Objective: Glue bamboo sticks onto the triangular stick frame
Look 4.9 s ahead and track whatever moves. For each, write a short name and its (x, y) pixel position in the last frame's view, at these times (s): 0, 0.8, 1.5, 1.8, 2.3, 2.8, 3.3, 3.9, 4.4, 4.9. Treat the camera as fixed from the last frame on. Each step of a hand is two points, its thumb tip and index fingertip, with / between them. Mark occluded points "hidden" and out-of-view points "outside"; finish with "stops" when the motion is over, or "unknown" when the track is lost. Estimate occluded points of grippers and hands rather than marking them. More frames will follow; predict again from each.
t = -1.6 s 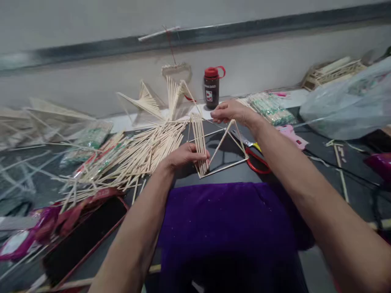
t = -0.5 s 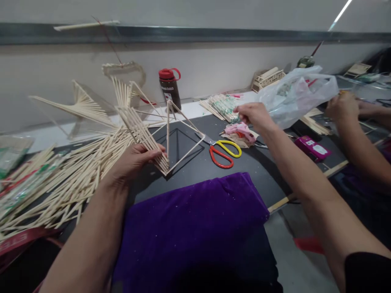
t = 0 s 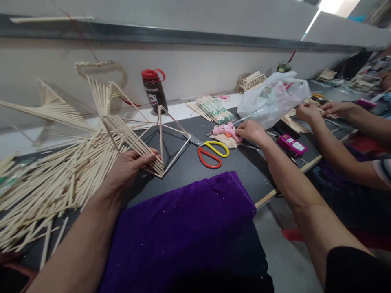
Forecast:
triangular bamboo stick frame: (150, 142) (152, 143) (152, 144) (153, 144) (153, 144) (154, 144) (154, 145) (157, 148) (156, 144) (152, 145)
pink hot glue gun: (227, 131) (225, 130) (228, 127) (227, 128) (227, 128) (227, 127) (228, 129) (229, 100) (189, 163) (188, 176)
left hand: (158, 156)/(157, 153) (159, 159)/(159, 155) (160, 159)/(160, 156) (159, 158)/(159, 156) (159, 159)/(159, 156) (159, 158)/(160, 156) (159, 159)/(159, 156) (162, 159)/(163, 157) (164, 158)/(165, 157) (165, 158)/(166, 157)
right hand: (238, 131)/(239, 135) (230, 136)/(235, 138) (233, 130)/(235, 129) (226, 143)/(228, 142) (225, 149)/(224, 150) (230, 136)/(230, 138) (234, 137)/(237, 136) (231, 113)/(231, 120) (197, 173)/(199, 167) (202, 180)/(194, 170)

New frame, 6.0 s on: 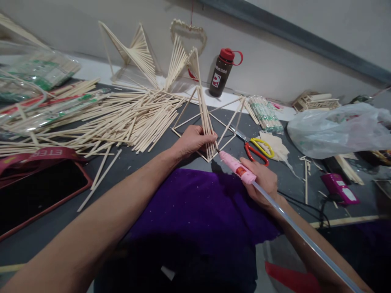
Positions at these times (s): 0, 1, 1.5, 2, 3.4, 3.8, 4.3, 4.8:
pink hot glue gun: (239, 169) (238, 170) (299, 131) (284, 138) (278, 142) (281, 145) stops
right hand: (243, 174)/(239, 161) (243, 177)/(241, 163) (289, 144)/(288, 144) (284, 143)/(281, 148) (274, 159)/(274, 152) (228, 142)/(225, 141) (217, 149)/(216, 152) (216, 150)/(215, 152)

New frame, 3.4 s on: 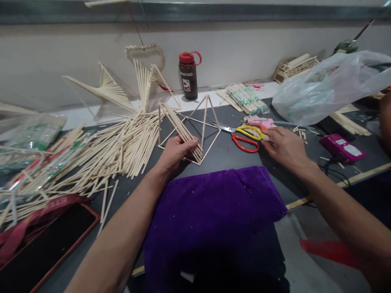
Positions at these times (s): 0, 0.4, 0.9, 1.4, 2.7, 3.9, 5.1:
scissors with red and yellow handles: (241, 135) (241, 135) (241, 135) (241, 135) (241, 135) (241, 135) (248, 144)
left hand: (199, 142)/(198, 142) (199, 143)/(199, 142) (199, 143)/(198, 143) (199, 143)/(198, 143) (198, 143)/(197, 143) (191, 135)/(189, 134) (183, 130)/(182, 131)
right hand: (263, 141)/(261, 134) (210, 142)/(208, 141) (203, 152)/(203, 155) (202, 152)/(202, 154) (203, 152)/(199, 155) (209, 144)/(205, 148) (256, 151)/(258, 152)

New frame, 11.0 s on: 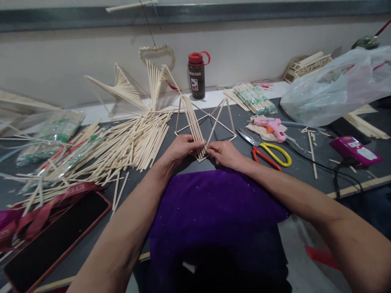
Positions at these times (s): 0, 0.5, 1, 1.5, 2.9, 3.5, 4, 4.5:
left hand: (207, 145)/(204, 146) (207, 145)/(204, 146) (207, 145)/(204, 146) (206, 145)/(204, 146) (191, 115)/(192, 114) (195, 111)/(195, 112) stops
right hand: (207, 151)/(210, 158) (208, 151)/(209, 157) (207, 151)/(209, 157) (223, 132)/(219, 135) (233, 111)/(230, 116) (200, 108)/(200, 102) (200, 102)/(199, 103) (200, 101)/(200, 104)

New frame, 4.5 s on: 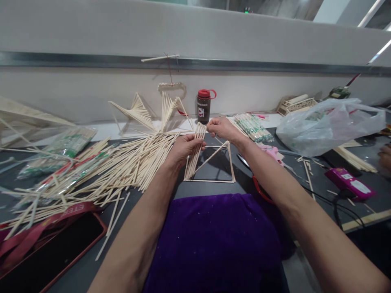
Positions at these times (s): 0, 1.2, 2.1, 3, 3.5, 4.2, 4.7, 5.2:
left hand: (206, 140)/(204, 141) (206, 141)/(204, 142) (200, 137)/(200, 136) (184, 152)/(183, 146) (198, 207)/(202, 209) outside (192, 166)/(192, 172) (183, 160)/(186, 169)
right hand: (208, 129)/(208, 131) (219, 132)/(220, 134) (239, 146)/(238, 145) (228, 177)/(226, 175) (205, 198)/(203, 201) (218, 213)/(218, 214) (200, 215)/(200, 213) (204, 187)/(205, 187)

